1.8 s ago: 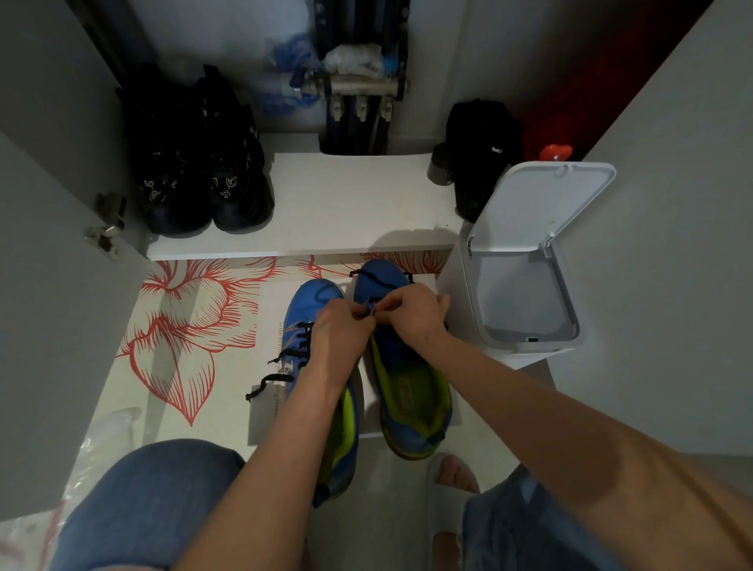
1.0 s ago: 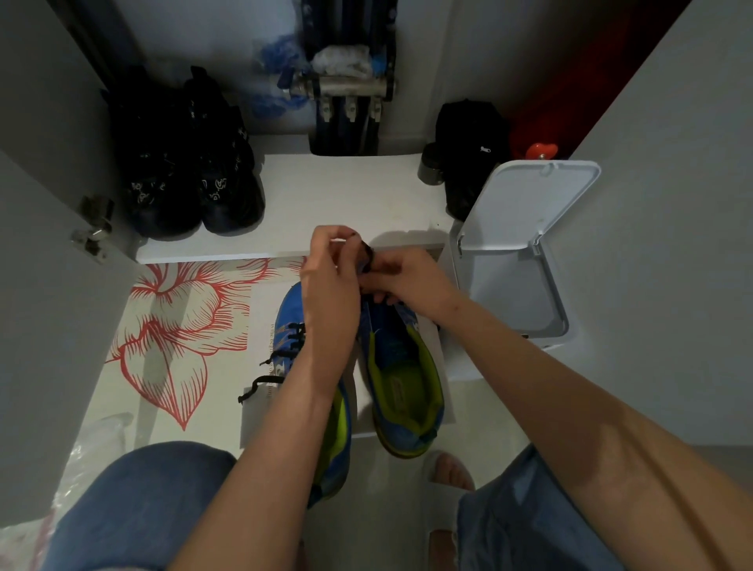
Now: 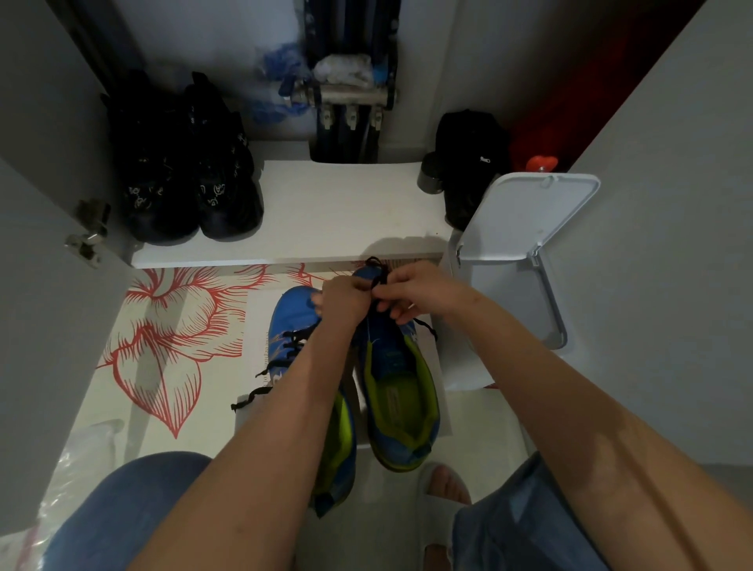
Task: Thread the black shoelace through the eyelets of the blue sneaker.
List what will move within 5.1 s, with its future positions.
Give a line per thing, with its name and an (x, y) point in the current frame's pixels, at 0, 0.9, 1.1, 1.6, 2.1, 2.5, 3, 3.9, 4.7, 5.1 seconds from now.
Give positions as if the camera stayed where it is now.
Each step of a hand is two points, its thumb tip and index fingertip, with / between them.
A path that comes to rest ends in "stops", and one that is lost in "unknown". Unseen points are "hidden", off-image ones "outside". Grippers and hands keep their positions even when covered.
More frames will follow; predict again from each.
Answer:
black shoelace: (375, 271) (375, 255) (354, 250) (382, 252) (361, 264) (382, 280) (373, 295) (389, 312) stops
left hand: (369, 287)/(370, 287) (355, 288)/(361, 300) (344, 242)/(363, 247) (346, 279)/(355, 277) (325, 255)/(343, 254) (318, 261)/(339, 228) (373, 254)/(379, 245) (396, 315)/(395, 311) (384, 311)/(390, 328) (388, 310)/(387, 312)
right hand: (373, 291)/(380, 297) (394, 214)/(382, 223) (400, 226)/(392, 234) (377, 229)/(374, 241) (399, 217)/(392, 225) (379, 239)/(376, 250) (400, 292)/(408, 297) (414, 327)/(409, 322) (411, 329)/(416, 326) (404, 322)/(409, 323)

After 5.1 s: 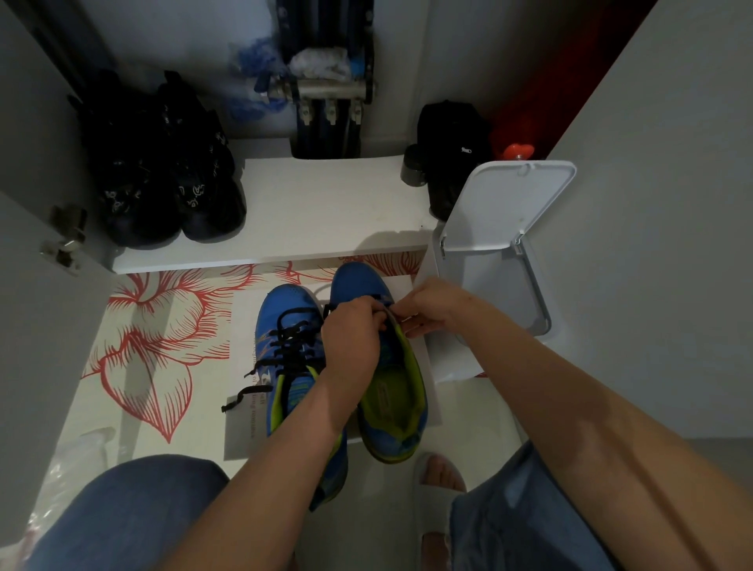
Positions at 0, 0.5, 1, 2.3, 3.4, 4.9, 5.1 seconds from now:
black shoelace: (381, 305) (386, 309) (389, 311) (389, 312) (415, 326) (364, 296) (377, 267)
left hand: (374, 304)/(373, 307) (375, 307)/(378, 315) (381, 312)/(379, 308) (358, 321)/(337, 304) (353, 320)/(342, 323) (328, 250)/(351, 261) (337, 269)/(360, 291)
right hand: (390, 315)/(396, 316) (395, 317)/(392, 319) (392, 314)/(392, 317) (395, 321)/(391, 308) (416, 283)/(414, 288) (357, 329)/(360, 338) (365, 258)/(356, 279)

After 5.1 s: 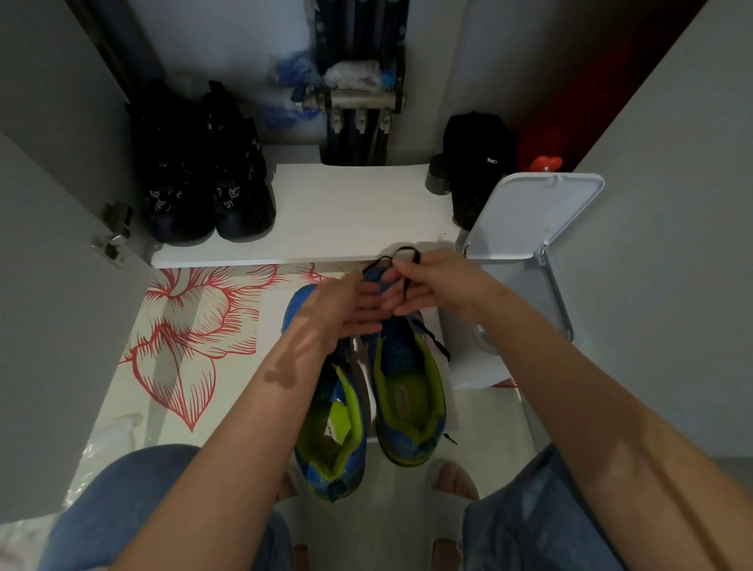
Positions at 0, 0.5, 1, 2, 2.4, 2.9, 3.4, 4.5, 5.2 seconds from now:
black shoelace: (404, 271) (401, 288) (409, 316) (382, 297) (383, 297) (370, 276) (362, 276) (369, 272) (366, 305)
left hand: (365, 271)/(385, 293) (379, 298)/(388, 311) (383, 283)/(393, 312) (364, 333)/(369, 322) (370, 325)/(370, 329) (331, 256)/(342, 253) (373, 315)/(375, 315) (362, 273)/(381, 265) (372, 265)/(380, 280)
right hand: (392, 262)/(382, 282) (418, 273)/(411, 267) (379, 301)/(378, 294) (378, 323)/(380, 319) (372, 324)/(375, 323) (366, 307)/(371, 313) (389, 235)/(378, 233) (390, 255)/(393, 266) (363, 303)/(366, 317)

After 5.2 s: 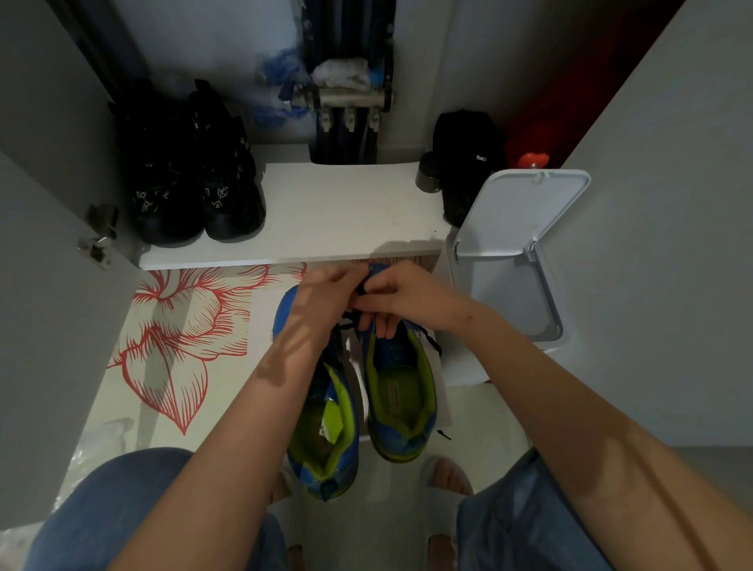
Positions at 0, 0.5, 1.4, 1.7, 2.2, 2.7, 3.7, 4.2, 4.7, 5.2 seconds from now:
black shoelace: (356, 304) (362, 306) (386, 303) (387, 303) (390, 303) (393, 303) (423, 276) (419, 281) (387, 306) (373, 322)
left hand: (361, 263)/(370, 278) (368, 273)/(376, 269) (398, 320)/(401, 317) (397, 318)/(400, 315) (400, 315)/(402, 312) (406, 319)/(409, 316) (380, 344)/(357, 341) (376, 341)/(360, 341) (365, 341)/(364, 339) (365, 342)/(364, 325)
right hand: (353, 301)/(357, 316) (365, 322)/(370, 330) (425, 335)/(423, 330) (423, 335)/(422, 329) (421, 336)/(421, 331) (412, 317)/(420, 329) (443, 205)/(434, 212) (426, 195)/(416, 204) (413, 295)/(376, 274) (366, 306)/(367, 315)

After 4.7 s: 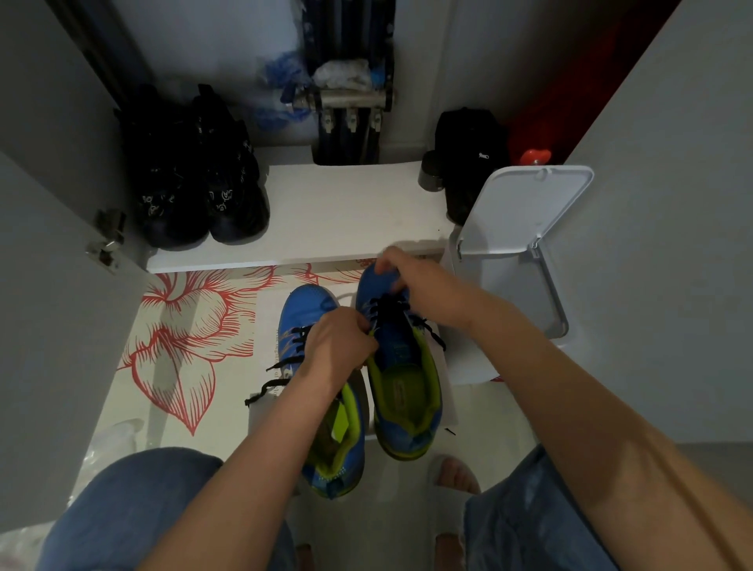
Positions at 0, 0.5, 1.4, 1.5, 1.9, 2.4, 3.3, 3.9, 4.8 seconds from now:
black shoelace: (391, 305) (376, 321) (376, 316) (376, 315) (373, 314) (384, 313) (346, 270) (364, 301) (394, 309)
left hand: (369, 340)/(369, 338) (369, 341)/(368, 325) (366, 345)/(369, 330) (365, 346)/(370, 331) (367, 344)/(369, 328) (344, 307)/(343, 309) (347, 303)/(357, 318) (360, 253)/(376, 260) (392, 318)/(396, 317)
right hand: (416, 294)/(379, 273) (370, 305)/(371, 314) (384, 324)/(377, 321) (383, 324)/(382, 325) (379, 326)/(383, 332) (394, 294)/(384, 292) (370, 225)/(360, 223) (356, 309)/(359, 314) (426, 335)/(426, 335)

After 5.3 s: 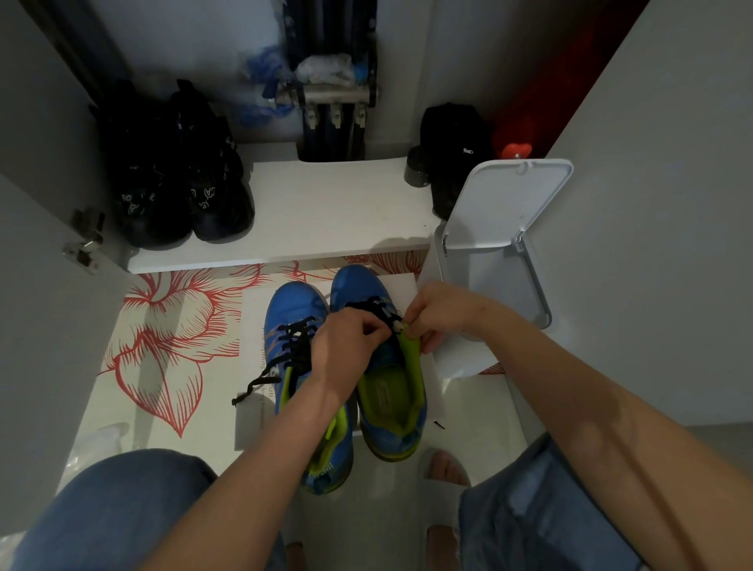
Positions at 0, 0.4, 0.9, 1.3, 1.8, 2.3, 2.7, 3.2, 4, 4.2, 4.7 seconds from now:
black shoelace: (380, 310) (380, 309) (411, 298) (379, 316) (388, 319) (376, 316) (371, 314) stops
left hand: (387, 324)/(389, 323) (390, 319)/(394, 318) (325, 305)/(321, 309) (369, 347)/(343, 352) (365, 350)/(343, 353) (366, 350)/(341, 357) (335, 324)/(347, 319) (351, 323)/(352, 319) (340, 324)/(355, 321) (370, 327)/(367, 326) (326, 311)/(336, 311)
right hand: (410, 337)/(405, 334) (398, 328)/(403, 335) (444, 220)/(432, 233) (402, 322)/(417, 328) (408, 302)/(426, 319) (394, 317)/(397, 312) (389, 302)/(395, 305) (388, 303)/(391, 304) (390, 299)/(383, 300) stops

